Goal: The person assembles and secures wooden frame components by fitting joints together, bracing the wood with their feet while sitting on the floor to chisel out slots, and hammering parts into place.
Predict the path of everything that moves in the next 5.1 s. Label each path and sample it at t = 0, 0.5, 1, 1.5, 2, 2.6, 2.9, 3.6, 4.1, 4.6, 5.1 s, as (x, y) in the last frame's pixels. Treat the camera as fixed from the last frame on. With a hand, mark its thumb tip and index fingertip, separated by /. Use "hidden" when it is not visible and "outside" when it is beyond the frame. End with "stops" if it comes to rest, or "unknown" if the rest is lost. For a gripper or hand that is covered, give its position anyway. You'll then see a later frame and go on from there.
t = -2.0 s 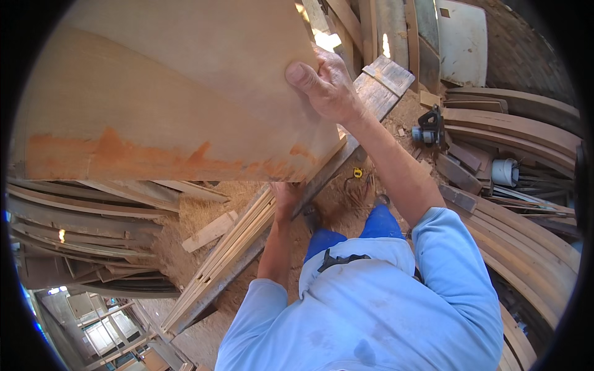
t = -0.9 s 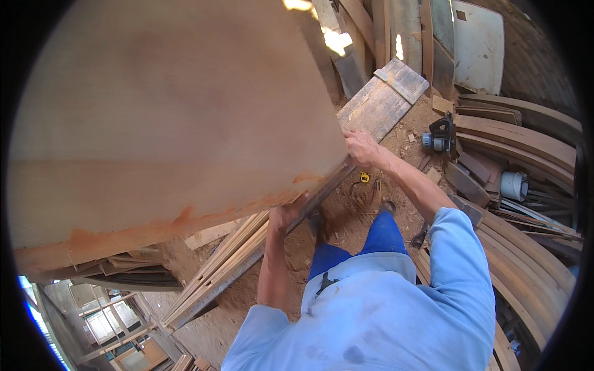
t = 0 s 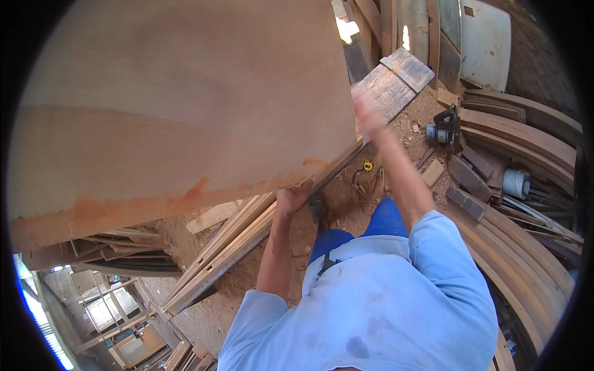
wide wooden board with orange stains: (190, 116) (185, 118) (185, 106) (322, 34) (395, 182) (369, 219) (372, 218) (375, 219) (376, 219) (376, 120) (246, 83)
left hand: (311, 180)/(305, 173) (309, 183)/(302, 175) (313, 183)/(307, 172) (318, 183)/(309, 171) (319, 194)/(321, 176) (325, 181)/(332, 172) (312, 199)/(318, 185) (314, 204)/(308, 182) (315, 199)/(311, 184) (317, 190)/(310, 180) (310, 182)/(300, 172)
right hand: (353, 98)/(346, 92) (335, 104)/(327, 107) (315, 71)/(280, 53) (371, 52)/(361, 24) (472, 52)/(431, 50) (497, 126)/(452, 99) (508, 132)/(463, 100) (524, 135)/(481, 97) (518, 98)/(468, 66) (410, 8)/outside (262, 3)/(283, 28)

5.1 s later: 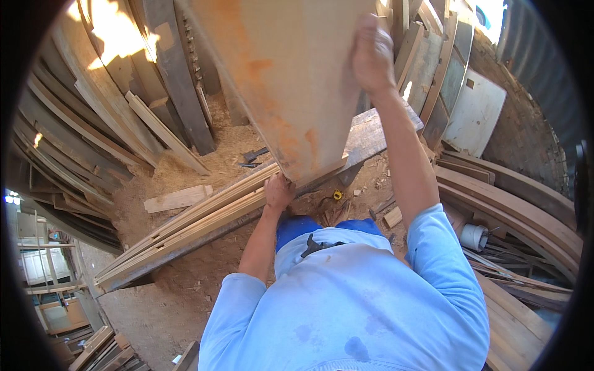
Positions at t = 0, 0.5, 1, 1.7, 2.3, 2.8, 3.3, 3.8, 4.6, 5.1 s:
wide wooden board with orange stains: (288, 70) (290, 68) (282, 68) (266, 67) (291, 77) (308, 70) (354, 48) (382, 47) (384, 124) (446, 142)
left hand: (293, 185)/(287, 173) (268, 171)/(269, 168) (275, 151)/(280, 142) (295, 183)/(294, 169) (293, 180)/(298, 165) (290, 184)/(290, 170) (297, 188)/(291, 172) (351, 165)/(328, 127) (386, 159)/(390, 150) (371, 109)/(388, 116)
right hand: (369, 17)/(356, 39) (362, 13)/(351, 32) (380, 27)/(368, 49) (382, 32)/(358, 44) (373, 32)/(361, 44) (366, 47)/(347, 38) (420, 20)/(402, 9) (437, 41)/(441, 44) (328, 245)/(328, 237) (530, 147)/(522, 127)

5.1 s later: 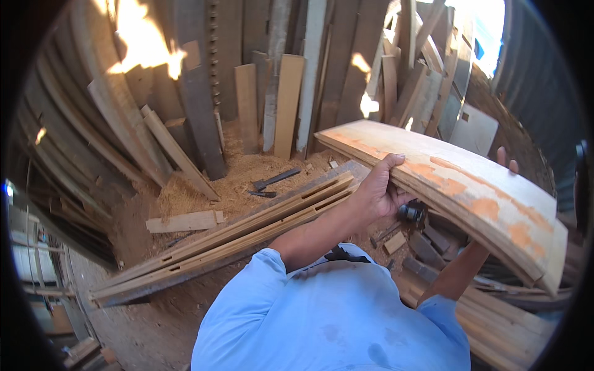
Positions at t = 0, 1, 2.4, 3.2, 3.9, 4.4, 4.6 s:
wide wooden board with orange stains: (455, 181) (322, 79) (333, 97) (394, 128) (387, 192) (385, 193) (387, 188)
left hand: (402, 156)/(411, 161) (309, 189)/(307, 176) (307, 204)/(304, 193) (305, 204)/(307, 189) (311, 212)/(312, 196) stops
right hand: (519, 179)/(514, 163) outside (394, 43)/(382, 37) (432, 68)/(428, 60) (411, 137)/(413, 139) (414, 134)/(418, 138) (416, 112)/(421, 114)

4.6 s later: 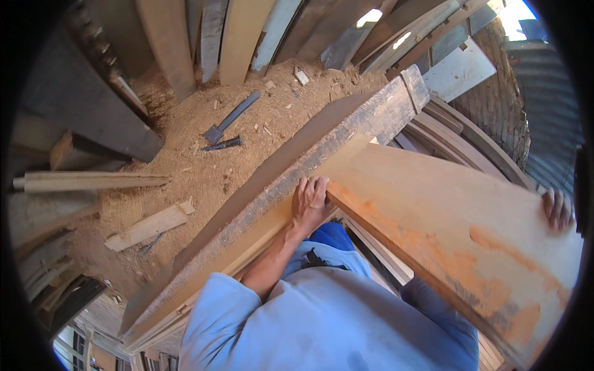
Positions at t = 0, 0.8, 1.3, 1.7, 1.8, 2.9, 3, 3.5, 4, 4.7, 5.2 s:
wide wooden board with orange stains: (450, 232) (495, 164) (507, 264) outside outside (519, 241) (508, 249) (474, 227) (469, 169) (413, 110) (414, 117)
left hand: (329, 197)/(326, 183) (314, 184)/(302, 172) (296, 185)/(288, 177) (361, 273)/(401, 219) (392, 277)/(418, 221) (464, 248)/(467, 242) (449, 241)/(445, 234) (408, 230)/(398, 224) (392, 215)/(384, 206) (325, 188)/(327, 175) (332, 189)/(334, 179)

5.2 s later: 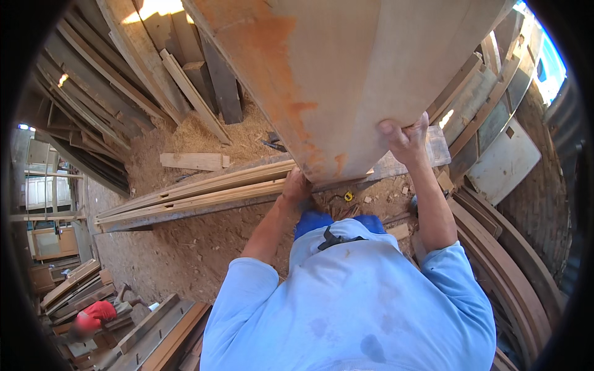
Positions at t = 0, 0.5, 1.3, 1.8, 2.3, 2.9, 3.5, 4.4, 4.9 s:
wide wooden board with orange stains: (339, 79) (328, 80) (336, 82) (352, 87) (433, 96) (428, 192) (414, 208) (373, 31) (317, 83)
left hand: (314, 177)/(318, 168) (290, 151)/(287, 142) (319, 182)/(319, 170) (316, 182)/(320, 168) (316, 181)/(317, 173) (318, 189)/(319, 179) (313, 190)/(319, 177) (314, 184)/(311, 167) (319, 98)/(317, 91)
right hand: (375, 123)/(379, 111) (371, 132)/(383, 119) (378, 130)/(386, 117) (390, 141)/(387, 129) (436, 114)/(453, 101) (498, 123)/(478, 96) (502, 129)/(480, 105) outside (330, 55)/(341, 33)

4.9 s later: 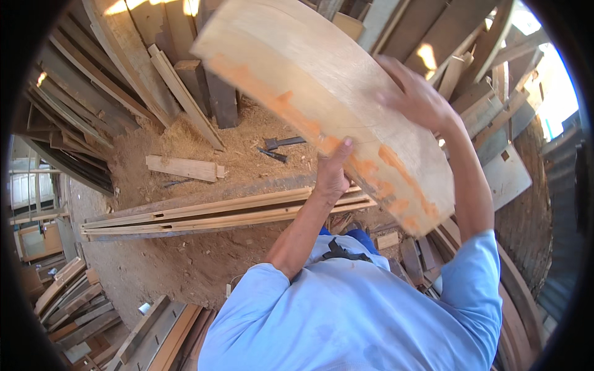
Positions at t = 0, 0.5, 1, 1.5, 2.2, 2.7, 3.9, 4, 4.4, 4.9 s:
wide wooden board with orange stains: (339, 111) (363, 173) (331, 120) (323, 87) stops
dark square-headed hammer: (284, 142) (284, 142) (284, 142) (284, 142) (284, 144) (287, 154) (387, 157) (385, 159) (382, 182) (372, 173)
dark metal chisel: (273, 155) (273, 155) (273, 155) (273, 155) (270, 166) (271, 169) (270, 213) (271, 213) (276, 215) (267, 207)
left hand: (350, 143)/(344, 127) (320, 139)/(331, 139) (286, 110)/(296, 110) (269, 158)/(264, 155) (280, 165)/(282, 162) (280, 169)/(281, 172) (284, 211)/(253, 213) (285, 210)/(253, 213) (290, 210)/(265, 211) (278, 204)/(250, 203)
right hand: (376, 102)/(384, 69) (408, 167)/(394, 153) (352, 93)/(342, 97) (342, 71)/(339, 74) (305, 149)/(303, 139) (305, 162)/(308, 158) (385, 177)/(381, 161) (384, 177)/(381, 162) (375, 194)/(375, 174) (366, 183)/(367, 179)

